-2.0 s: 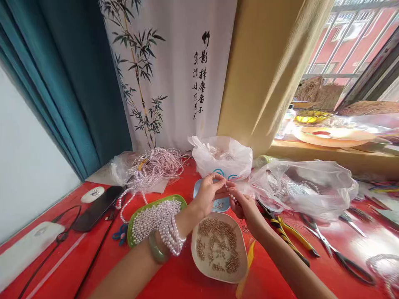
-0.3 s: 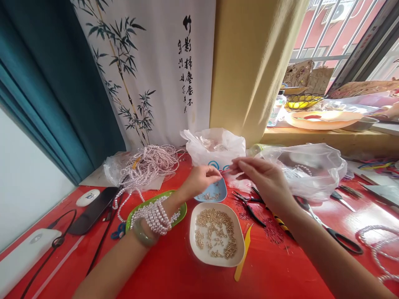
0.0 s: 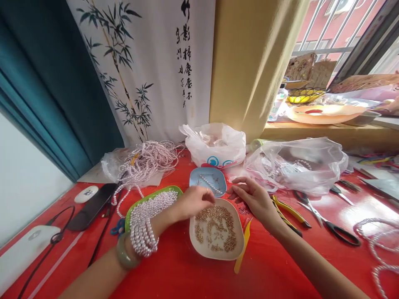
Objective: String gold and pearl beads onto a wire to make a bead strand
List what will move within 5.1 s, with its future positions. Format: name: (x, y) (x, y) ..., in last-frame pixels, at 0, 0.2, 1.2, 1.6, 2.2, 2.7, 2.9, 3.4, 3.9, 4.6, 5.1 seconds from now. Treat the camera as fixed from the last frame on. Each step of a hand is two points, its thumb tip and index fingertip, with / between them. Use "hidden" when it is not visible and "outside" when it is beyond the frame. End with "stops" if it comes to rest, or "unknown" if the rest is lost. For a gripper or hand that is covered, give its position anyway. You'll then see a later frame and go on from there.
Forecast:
left hand: (214, 205)/(217, 205) (217, 228)/(222, 228) (221, 207)/(219, 206) (197, 192)/(201, 193) (184, 188)/(183, 190) (218, 195)/(217, 191) (219, 195)/(217, 192) (220, 197)/(219, 195) (221, 197)/(221, 198) (218, 191)/(220, 191) (210, 224)/(213, 224)
right hand: (233, 187)/(233, 185) (230, 191)/(232, 193) (226, 197)/(228, 203) (227, 198)/(227, 201) (223, 202)/(224, 207) (223, 203)/(227, 212) (224, 202)/(227, 210) (225, 205)/(228, 212) (223, 203)/(223, 202) (226, 198)/(223, 198) (231, 194)/(230, 198)

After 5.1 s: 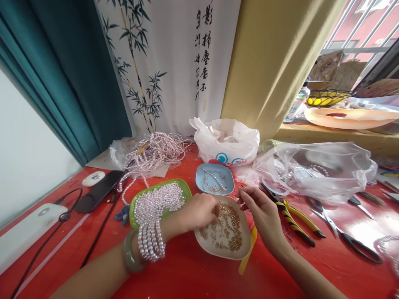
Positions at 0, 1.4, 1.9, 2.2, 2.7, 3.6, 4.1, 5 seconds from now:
left hand: (215, 221)/(219, 221) (217, 213)/(220, 215) (220, 212)/(220, 214) (227, 206)/(224, 206) (228, 199)/(225, 197) (231, 203)/(226, 198) (229, 200)/(228, 200) (198, 182)/(199, 183)
right hand: (242, 192)/(240, 196) (233, 204)/(232, 210) (233, 205)/(232, 210) (233, 204)/(232, 211) (232, 208)/(233, 216) (231, 208)/(233, 216) (230, 205)/(228, 209) (242, 201)/(239, 200)

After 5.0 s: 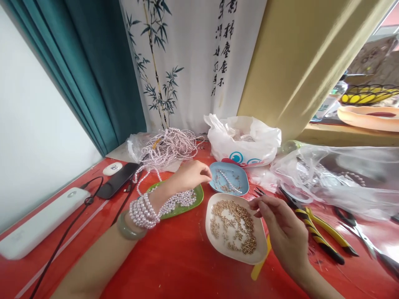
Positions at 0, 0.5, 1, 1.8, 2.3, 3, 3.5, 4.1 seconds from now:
left hand: (212, 180)/(213, 182) (192, 188)/(196, 188) (197, 182)/(199, 185) (242, 201)/(240, 199) (242, 202)/(240, 199) (246, 208)/(243, 202) (244, 194)/(243, 192) (232, 193)/(234, 195)
right hand: (260, 204)/(256, 203) (256, 202)/(251, 202) (264, 197)/(258, 197) (246, 212)/(243, 220) (246, 212)/(246, 222) (245, 211)/(243, 220) (262, 203)/(257, 196) (251, 201)/(248, 202)

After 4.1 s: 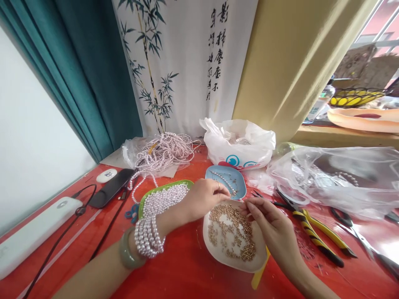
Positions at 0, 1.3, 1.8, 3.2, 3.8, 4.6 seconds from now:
left hand: (229, 197)/(232, 199) (222, 207)/(225, 211) (225, 204)/(228, 208) (231, 228)/(233, 230) (240, 207)/(235, 207) (241, 211)/(236, 208)
right hand: (249, 205)/(245, 206) (253, 185)/(251, 189) (260, 176)/(258, 179) (252, 204)/(252, 209) (244, 218)/(245, 226) (241, 219)/(241, 225)

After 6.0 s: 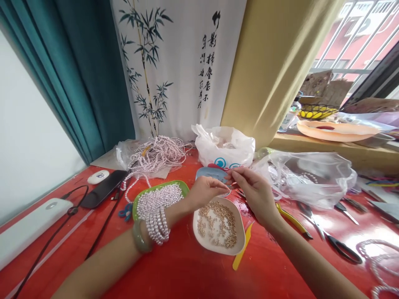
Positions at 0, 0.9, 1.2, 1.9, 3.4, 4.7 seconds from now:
pearl and gold bead strand on wire: (226, 179) (222, 170) (218, 181) (215, 181) stops
left hand: (229, 191)/(230, 192) (220, 154)/(215, 158) (215, 155)/(211, 156) (210, 153)/(204, 155) (202, 152)/(199, 154) (201, 147)/(199, 146)
right hand: (233, 173)/(228, 175) (235, 191)/(229, 188) (226, 199)/(209, 205) (219, 203)/(212, 204) (228, 201)/(222, 206) (228, 203)/(223, 208)

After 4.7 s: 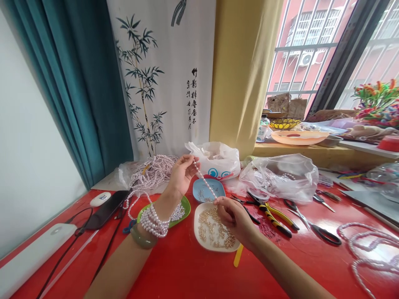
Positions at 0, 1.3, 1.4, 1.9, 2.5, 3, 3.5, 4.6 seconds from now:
pearl and gold bead strand on wire: (206, 182) (226, 186) (225, 187) (226, 188) (230, 188) (232, 184) (230, 185) (228, 186)
left hand: (193, 158)/(192, 158) (227, 187)/(232, 185) (227, 187)/(230, 184) (226, 188)/(233, 188) (229, 187)/(235, 185) (229, 186)/(234, 181) (228, 188)/(233, 183) (228, 187)/(233, 184)
right hand: (220, 200)/(216, 205) (237, 190)/(227, 186) (236, 190)/(227, 187) (236, 192)/(228, 189) (241, 192)/(231, 190) (240, 188)/(231, 186) (237, 188)/(229, 188) (238, 191)/(229, 189)

